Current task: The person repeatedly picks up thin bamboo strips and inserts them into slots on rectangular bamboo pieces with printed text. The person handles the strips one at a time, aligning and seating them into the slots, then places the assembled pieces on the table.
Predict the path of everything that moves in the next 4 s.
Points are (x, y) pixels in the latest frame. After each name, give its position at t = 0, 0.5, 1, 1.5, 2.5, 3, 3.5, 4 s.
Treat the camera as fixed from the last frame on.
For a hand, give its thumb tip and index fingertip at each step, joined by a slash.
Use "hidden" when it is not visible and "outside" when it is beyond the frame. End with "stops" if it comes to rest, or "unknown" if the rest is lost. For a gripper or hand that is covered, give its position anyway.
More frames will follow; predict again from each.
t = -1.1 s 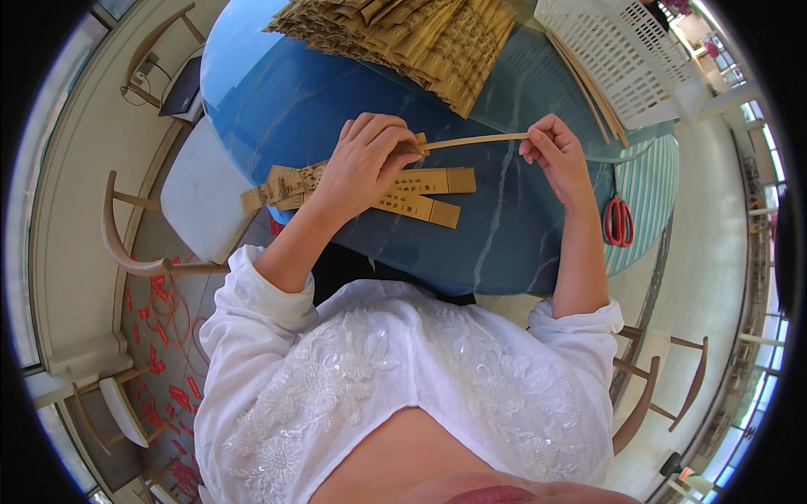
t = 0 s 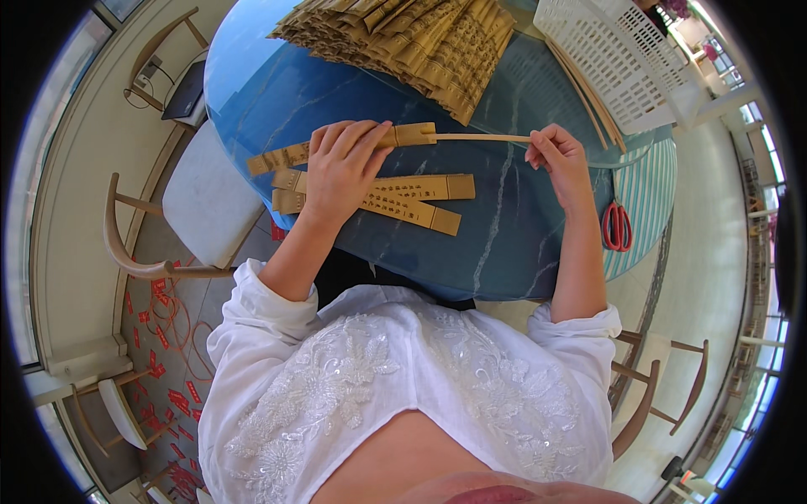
tan printed rectangular sleeve: (340, 144) (358, 150) (364, 155) (370, 160) (363, 161) (355, 159) stops
thin bamboo stick: (479, 137) (469, 157) (463, 167) (458, 171) hidden hidden hidden hidden
thin bamboo stick: hidden hidden hidden hidden (578, 92) (564, 90) (563, 124) (537, 133)
left hand: (388, 151)/(388, 124) (401, 163)/(406, 136) (408, 172)/(418, 145) (414, 179)/(424, 154) (399, 170)/(409, 142) (400, 165)/(406, 135) stops
right hand: (532, 133)/(531, 144) (498, 159)/(488, 152) (481, 169)/(472, 163) (465, 179)/(458, 175) (597, 139)/(606, 134) (632, 132)/(628, 131) (662, 153)/(652, 151) (635, 134)/(627, 134)

